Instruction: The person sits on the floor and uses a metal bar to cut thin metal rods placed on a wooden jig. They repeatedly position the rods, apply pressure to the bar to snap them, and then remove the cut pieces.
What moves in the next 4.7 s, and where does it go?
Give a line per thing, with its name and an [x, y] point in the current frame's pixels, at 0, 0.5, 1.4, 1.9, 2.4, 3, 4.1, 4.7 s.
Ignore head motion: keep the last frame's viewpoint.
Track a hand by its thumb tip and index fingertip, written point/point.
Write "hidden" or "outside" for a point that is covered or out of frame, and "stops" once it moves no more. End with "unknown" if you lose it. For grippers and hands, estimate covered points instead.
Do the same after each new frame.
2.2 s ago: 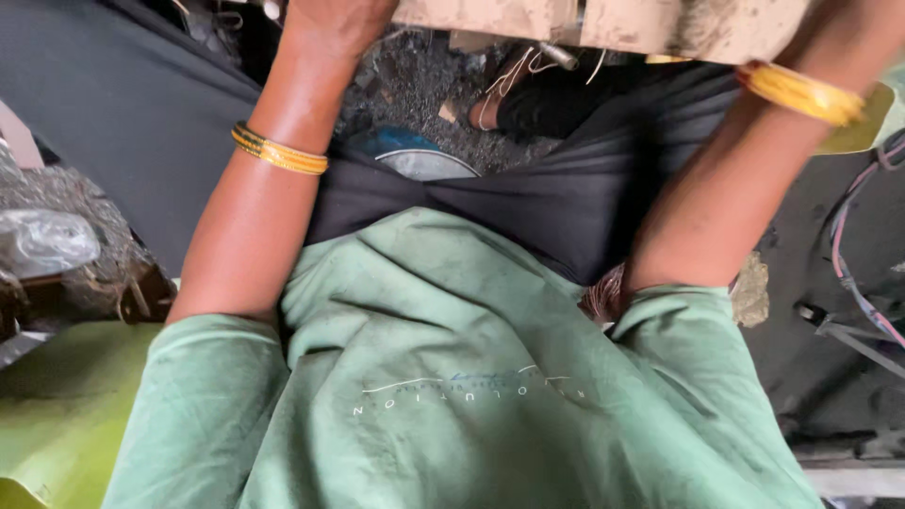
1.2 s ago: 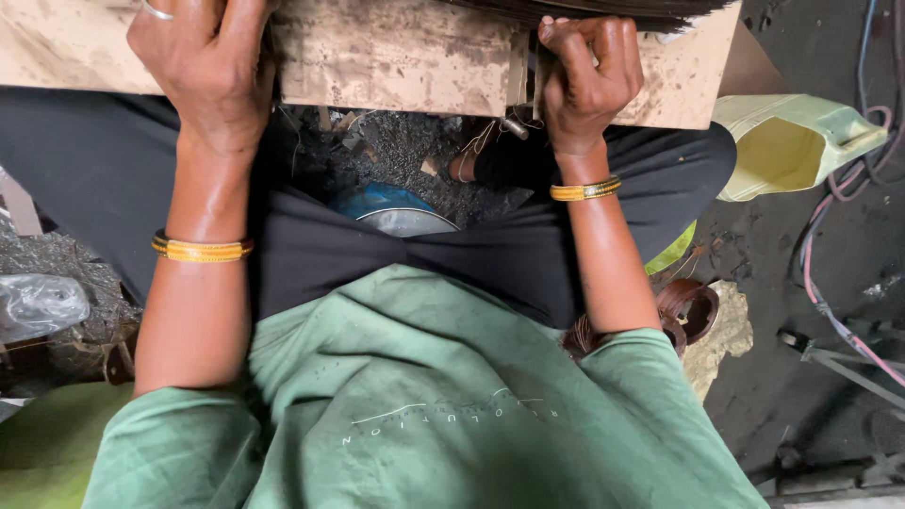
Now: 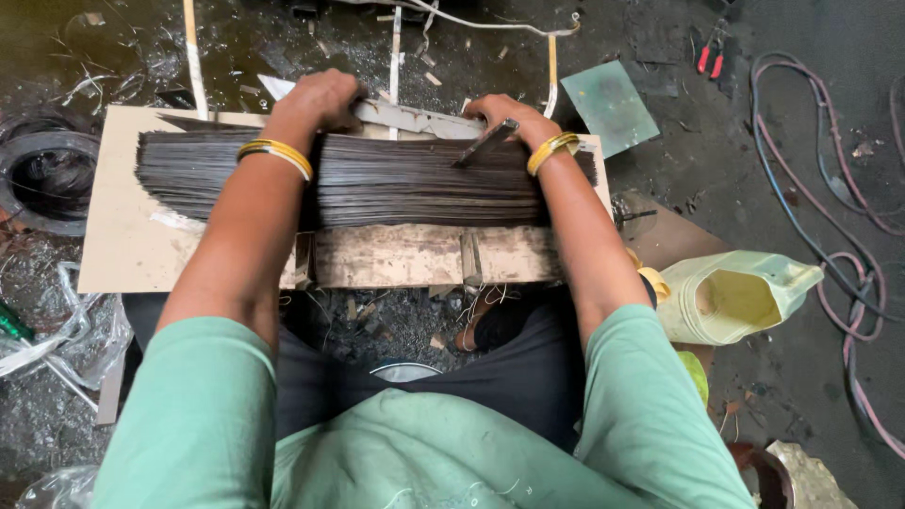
flat grey metal strips with angled ends: [413, 120] [470, 62] [410, 273] [410, 265] [427, 269] [413, 274] [432, 262] [428, 269]
right hand: [471, 152]/[458, 116] [552, 100]/[549, 55] [431, 282]/[440, 261] [446, 266]/[453, 245] [470, 270]/[467, 248] [459, 275]/[458, 256] [471, 268]/[469, 242] [452, 285]/[449, 255]

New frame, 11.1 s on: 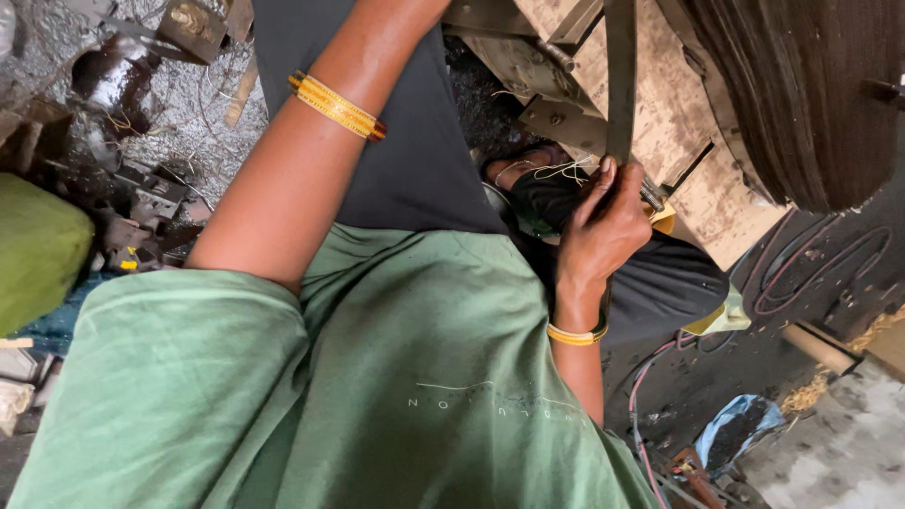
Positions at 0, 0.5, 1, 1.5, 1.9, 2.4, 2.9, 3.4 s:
flat grey metal strips with angled ends: [619, 64] [620, 43] [613, 14] [598, 55] [601, 42] [585, 39] [602, 44] [639, 62]
right hand: [611, 163]/[611, 178] [630, 143]/[634, 158] [655, 79]/[655, 72] [635, 141]/[657, 123] [664, 167]/[674, 160] [662, 175]/[669, 169] [668, 173]/[671, 168] [674, 149]/[678, 141]

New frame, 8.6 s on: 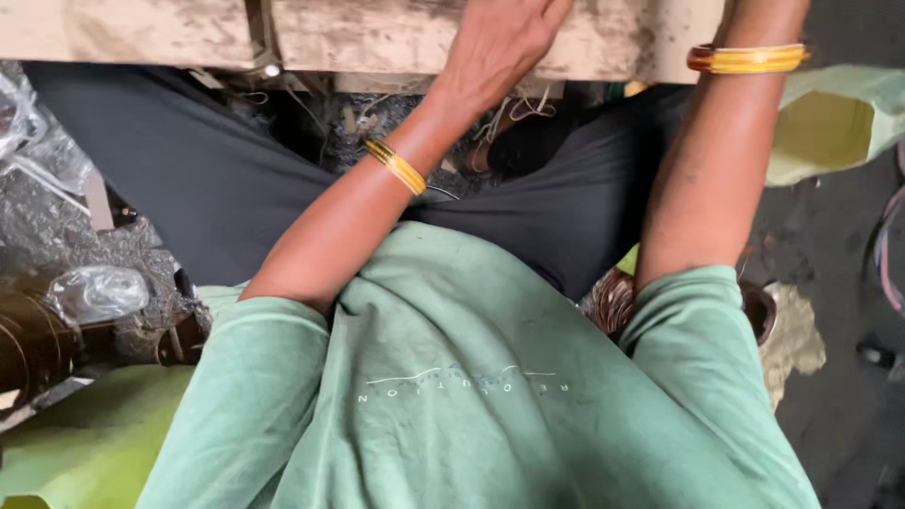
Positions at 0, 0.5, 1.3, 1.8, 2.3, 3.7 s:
left hand: [528, 17]/[538, 2] outside/[223, 9] [227, 28]/outside outside outside outside

